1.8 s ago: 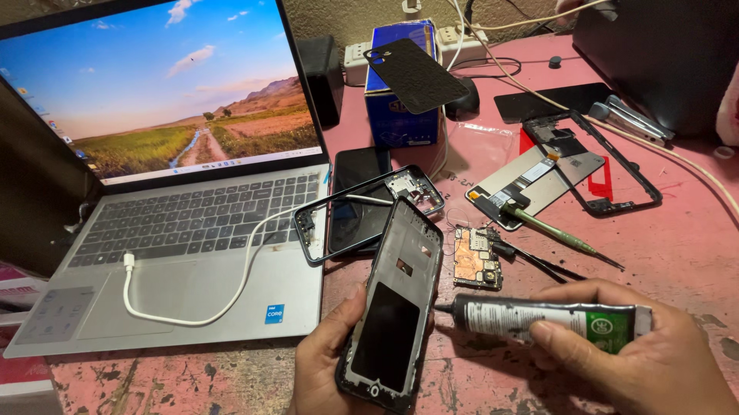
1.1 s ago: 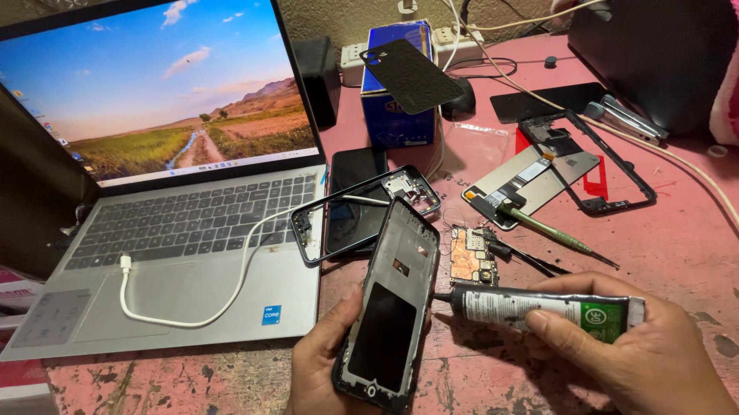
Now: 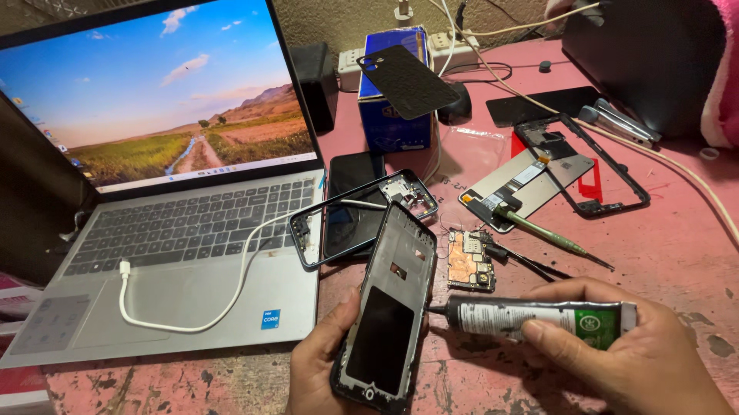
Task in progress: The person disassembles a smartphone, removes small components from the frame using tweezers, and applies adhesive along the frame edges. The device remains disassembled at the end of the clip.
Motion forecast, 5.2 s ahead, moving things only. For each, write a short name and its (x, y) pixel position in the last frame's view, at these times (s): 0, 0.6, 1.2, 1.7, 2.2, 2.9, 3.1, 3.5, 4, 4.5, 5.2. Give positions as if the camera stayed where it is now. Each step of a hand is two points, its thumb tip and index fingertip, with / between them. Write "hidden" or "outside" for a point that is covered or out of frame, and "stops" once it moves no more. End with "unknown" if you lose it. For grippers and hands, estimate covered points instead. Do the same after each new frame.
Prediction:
black and green adhesive tube: (537, 319) (537, 325) (556, 281) (597, 324) (590, 351) (569, 366) (578, 363) (579, 363) (584, 355) (579, 360) (589, 345)
left hand: (346, 292)/(392, 280) (346, 295)/(392, 283) (343, 295)/(394, 284) (343, 307)/(380, 276) (338, 298)/(401, 290) (341, 295)/(403, 296) (340, 294)/(402, 290) (340, 291)/(405, 291) (344, 295)/(408, 297) (346, 290)/(406, 298) (348, 291)/(412, 293)
right hand: (537, 334)/(543, 305) (533, 334)/(544, 308) (555, 288)/(556, 266) (583, 334)/(590, 308) (574, 347)/(585, 318) (617, 397)/(567, 340) (593, 372)/(574, 325) (606, 392)/(563, 332) (567, 363)/(565, 318) (590, 383)/(578, 339) (583, 369)/(582, 329)

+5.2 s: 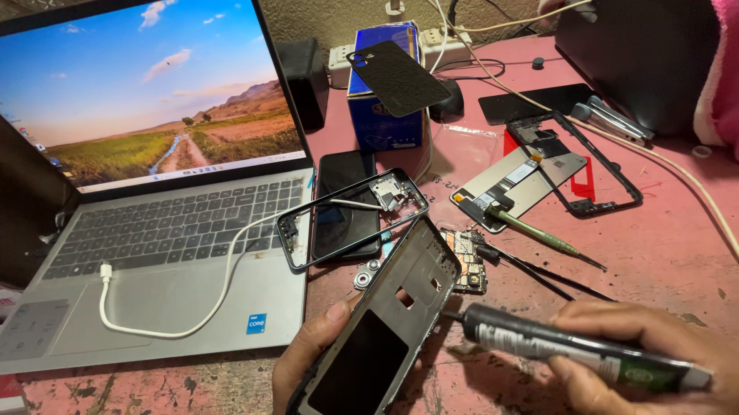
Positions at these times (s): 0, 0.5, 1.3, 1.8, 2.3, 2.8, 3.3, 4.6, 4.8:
black and green adhesive tube: (580, 349) (578, 355) (582, 349) (585, 336) (580, 340) (579, 339) (583, 330) (587, 321) (592, 307)
right hand: (575, 374)/(573, 333) (560, 353)/(561, 315) (573, 357)/(570, 329) (571, 348)/(579, 320) (568, 356)/(577, 324) (568, 356)/(574, 324) (563, 341)/(575, 310) (574, 329)/(585, 304) (578, 320)/(589, 299)

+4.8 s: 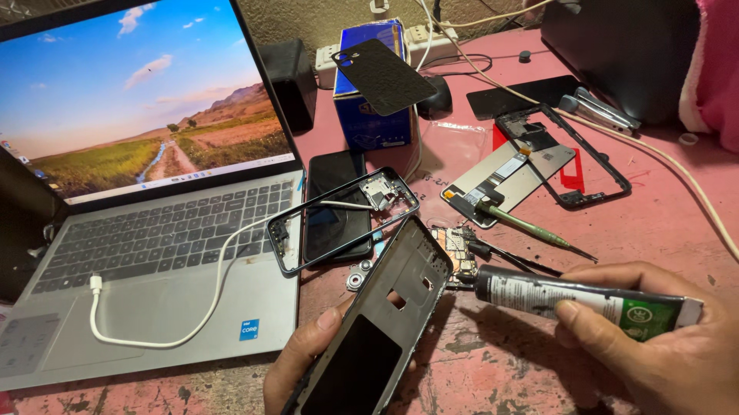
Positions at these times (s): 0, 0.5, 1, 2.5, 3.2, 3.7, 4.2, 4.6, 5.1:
phone mid-frame with grey plate and black pad: (371, 324) (373, 325) (374, 326) (380, 356) (448, 341) (417, 329) (420, 328) (417, 326) (415, 322)
black and green adhesive tube: (581, 301) (579, 301) (583, 297) (563, 204) (635, 278) (479, 405) (471, 412) stops
left hand: (325, 312)/(385, 300) (326, 313)/(384, 303) (325, 317)/(387, 303) (344, 298)/(417, 282) (375, 302)/(453, 303) (357, 331)/(380, 312) (366, 335)/(379, 305) (369, 340)/(381, 308) (374, 339)/(377, 303)
right hand: (567, 314)/(578, 292) (565, 312)/(576, 290) (569, 309)/(577, 287) (601, 216)/(572, 192) (657, 291)/(655, 256) (536, 401)/(516, 380) (533, 411)/(501, 391) (525, 407)/(502, 373) (521, 409)/(503, 388)

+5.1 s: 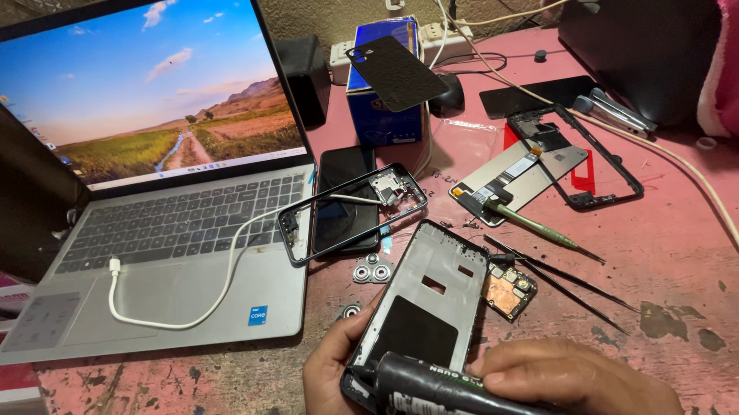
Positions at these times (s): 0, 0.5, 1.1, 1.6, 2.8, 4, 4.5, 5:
black and green adhesive tube: (471, 399) (491, 385) (488, 394) (498, 388) (514, 377) (521, 349) (519, 362) (520, 346)
left hand: (377, 329)/(381, 295) (368, 326)/(378, 295) (364, 323)/(379, 293) (363, 318)/(380, 291) (374, 322)/(383, 288) (387, 329)/(384, 289) (377, 327)/(384, 288) (376, 330)/(386, 296)
right hand: (520, 402)/(502, 380) (516, 396)/(505, 367) (532, 391)/(503, 374) (526, 401)/(511, 367) (522, 387)/(522, 345) (523, 369)/(532, 338) (507, 366)/(521, 342) (514, 361)/(526, 330)

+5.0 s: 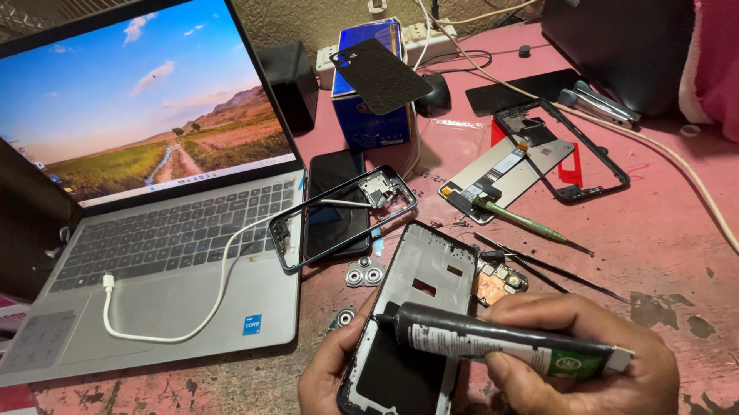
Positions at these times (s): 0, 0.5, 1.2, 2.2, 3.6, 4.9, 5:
black and green adhesive tube: (505, 341) (507, 335) (518, 308) (506, 312) (506, 306) (508, 288) (504, 292)
left hand: (365, 332)/(375, 297) (368, 333)/(375, 301) (362, 321)/(393, 284) (350, 326)/(372, 293) (370, 328)/(399, 289) (379, 329)/(409, 296) (378, 331)/(402, 295)
right hand: (499, 357)/(510, 326) (501, 350)/(513, 320) (515, 328)/(516, 293) (499, 332)/(507, 299) (501, 322)/(507, 288) (502, 303)/(511, 271) (501, 311)/(512, 279)

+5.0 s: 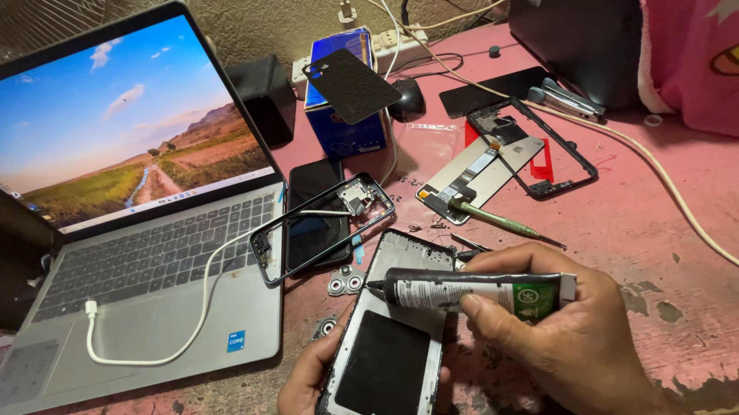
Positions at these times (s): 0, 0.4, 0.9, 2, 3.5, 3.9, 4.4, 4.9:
black and green adhesive tube: (475, 290) (474, 305) (480, 282) (478, 283) (481, 260) (478, 261) (486, 249) (486, 247)
left hand: (353, 338)/(377, 300) (336, 323)/(389, 308) (358, 339)/(378, 299) (344, 331)/(386, 297) (338, 334)/(381, 297) (354, 338)/(380, 300) (371, 345)/(381, 300) (378, 346)/(380, 299)
right hand: (471, 309)/(482, 277) (474, 322)/(475, 289) (476, 297)/(487, 270) (474, 297)/(483, 269) (478, 273)/(487, 249) (475, 273)/(485, 248) (484, 261)/(487, 242) (479, 255)/(483, 238)

